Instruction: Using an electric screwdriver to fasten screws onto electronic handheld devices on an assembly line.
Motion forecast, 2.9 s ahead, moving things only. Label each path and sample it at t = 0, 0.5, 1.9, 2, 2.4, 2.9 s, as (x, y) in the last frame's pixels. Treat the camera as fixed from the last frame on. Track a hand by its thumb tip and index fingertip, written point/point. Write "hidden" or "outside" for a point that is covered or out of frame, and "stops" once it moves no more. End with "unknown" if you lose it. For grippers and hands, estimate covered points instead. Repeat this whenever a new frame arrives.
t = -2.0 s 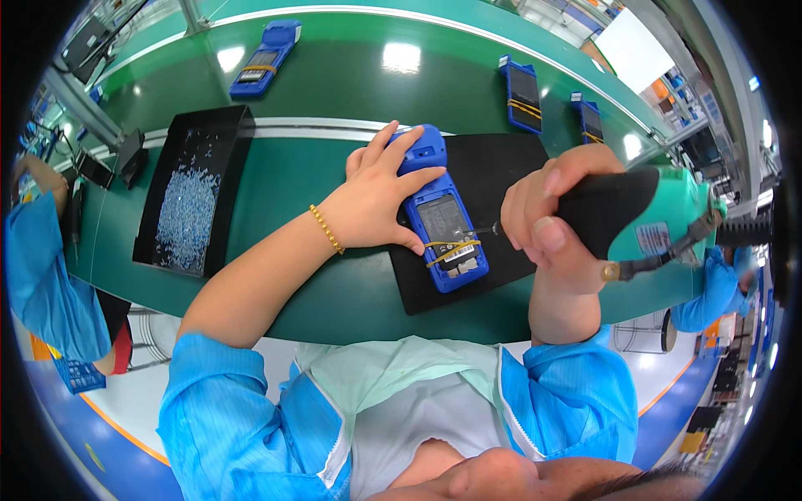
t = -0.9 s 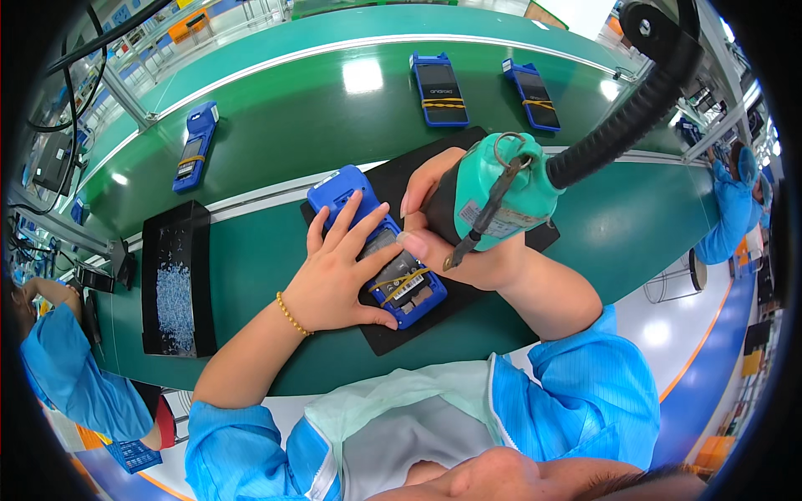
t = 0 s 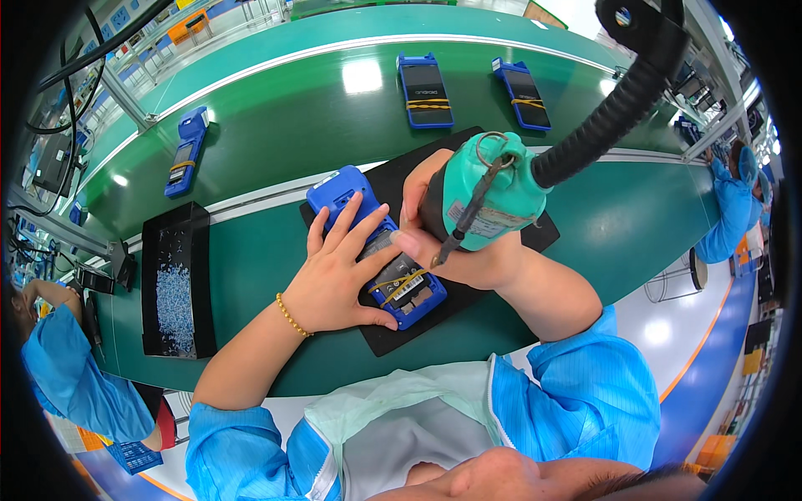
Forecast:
green and black electric screwdriver: (476, 194) (485, 195) (497, 308) (499, 315) (487, 336) (488, 339)
right hand: (396, 242)/(409, 204) (400, 236)/(413, 207) (409, 355)/(406, 304) (409, 359)/(406, 309) (403, 372)/(401, 333) (402, 369)/(406, 333)

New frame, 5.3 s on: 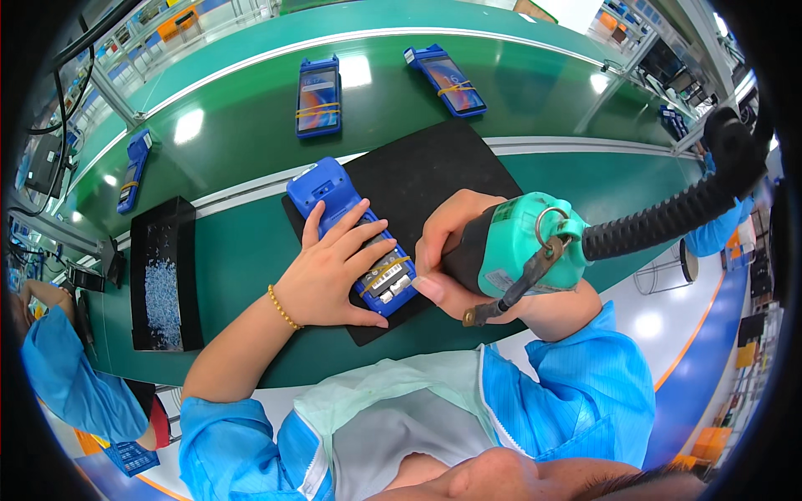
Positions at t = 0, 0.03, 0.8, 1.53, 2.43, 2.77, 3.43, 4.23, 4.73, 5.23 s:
green and black electric screwdriver: (511, 247) (512, 247) (523, 243) (608, 212) (655, 205) (681, 191) (700, 193) (711, 210) (716, 237) (718, 224)
blue handheld terminal with rubber band: hidden hidden (353, 238) (355, 229) (345, 221) (323, 174) (316, 90) (273, 98) stops
blue handheld terminal with rubber band: (447, 83) (447, 83) (447, 83) (447, 83) (447, 83) (447, 83) (447, 83) (365, 82) (355, 189) (361, 196)
right hand: (413, 281)/(425, 257) (414, 282)/(425, 258) (415, 280)/(426, 250) (544, 241)/(541, 180) (605, 206)/(613, 167) (635, 178)/(646, 144) (665, 171)/(675, 145) (685, 187)/(690, 157) (690, 215)/(700, 180) (693, 200)/(701, 167)

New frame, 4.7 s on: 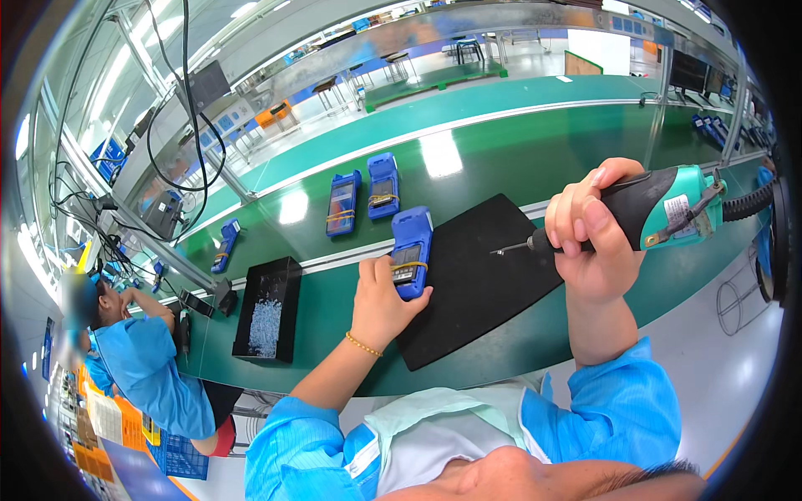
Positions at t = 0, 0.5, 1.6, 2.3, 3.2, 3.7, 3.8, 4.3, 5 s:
green and black electric screwdriver: (642, 212) (644, 199) (628, 200) (588, 206) (433, 223) (398, 256) (404, 263) stops
blue handheld terminal with rubber band: (410, 253) (417, 260) (428, 280) (426, 286) (426, 294) stops
left hand: (426, 293)/(388, 257) (450, 360)/(425, 287) (446, 305)/(447, 277) (416, 260)/(393, 229) (428, 338)/(426, 263) (417, 328)/(422, 270) stops
right hand: (589, 205)/(600, 171) (595, 192)/(604, 160) (587, 196)/(593, 158) (556, 209)/(558, 171) (409, 249)/(419, 217) (378, 281)/(387, 248) (380, 287)/(389, 256) (382, 295)/(385, 261) (373, 294)/(382, 272)

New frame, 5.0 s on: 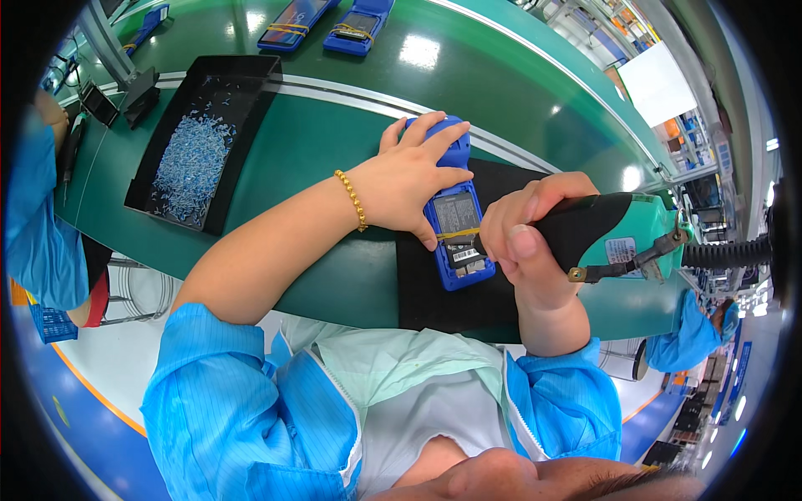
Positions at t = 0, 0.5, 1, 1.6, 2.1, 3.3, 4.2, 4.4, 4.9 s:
green and black electric screwdriver: (599, 234) (606, 239) (664, 252) (668, 227) (619, 222) (596, 228) (646, 241) (662, 264) (625, 272)
blue handheld terminal with rubber band: (455, 205) (453, 206) (451, 207) (434, 207) (433, 205) (437, 206) (433, 204) (441, 205) (447, 201)
right hand: (504, 227)/(530, 202) (507, 240)/(537, 204) (616, 242)/(628, 192) (613, 212)/(626, 186) (554, 210)/(581, 185) (520, 217)/(552, 202) (569, 231)/(595, 195) (591, 251)/(612, 204) (557, 257)/(585, 234)

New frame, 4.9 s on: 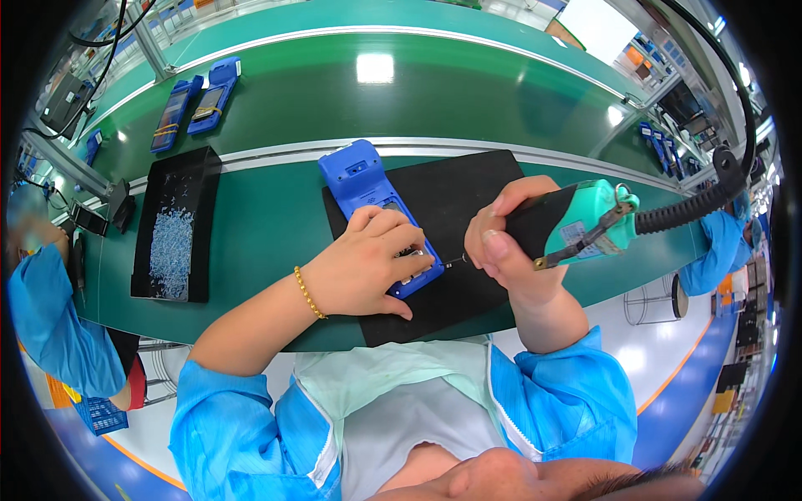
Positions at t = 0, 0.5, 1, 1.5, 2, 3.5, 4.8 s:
green and black electric screwdriver: (561, 225) (549, 236) (551, 241) (570, 243) (583, 247) (508, 280) (553, 287)
left hand: (401, 316)/(428, 271) (405, 309)/(428, 265) (405, 308)/(428, 266) (400, 310)/(429, 265) (407, 299)/(414, 281) (384, 296)/(382, 283) (401, 296)/(393, 285)
right hand: (474, 238)/(495, 203) (459, 252)/(484, 216) (456, 259)/(482, 222) (479, 250)/(503, 220) (528, 264)/(532, 207) (410, 302)/(434, 262) (481, 300)/(494, 240)

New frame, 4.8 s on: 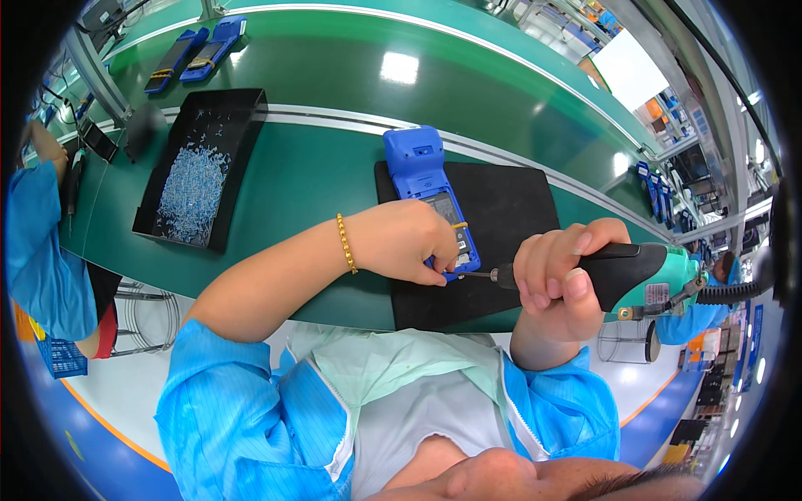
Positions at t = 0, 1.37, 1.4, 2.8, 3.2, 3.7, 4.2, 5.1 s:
green and black electric screwdriver: (627, 277) (720, 297) (719, 295) (693, 227) (440, 149) (420, 171) (426, 164) (430, 167)
blue handheld terminal with rubber band: (434, 204) (432, 206) (434, 206) (405, 55) stops
left hand: (438, 283)/(433, 272) (384, 221)/(427, 204) (403, 240)/(455, 229) (401, 136)/(435, 128) (436, 216)/(452, 189) (430, 219)/(434, 207) (431, 217)/(433, 206) (438, 222)/(434, 212)
right hand: (576, 282)/(583, 237) (715, 299)/(730, 264) (716, 296)/(731, 262) (668, 197)/(684, 192) (453, 151)/(457, 120) (419, 177)/(426, 156) (421, 169)/(434, 153) (426, 175)/(438, 159)

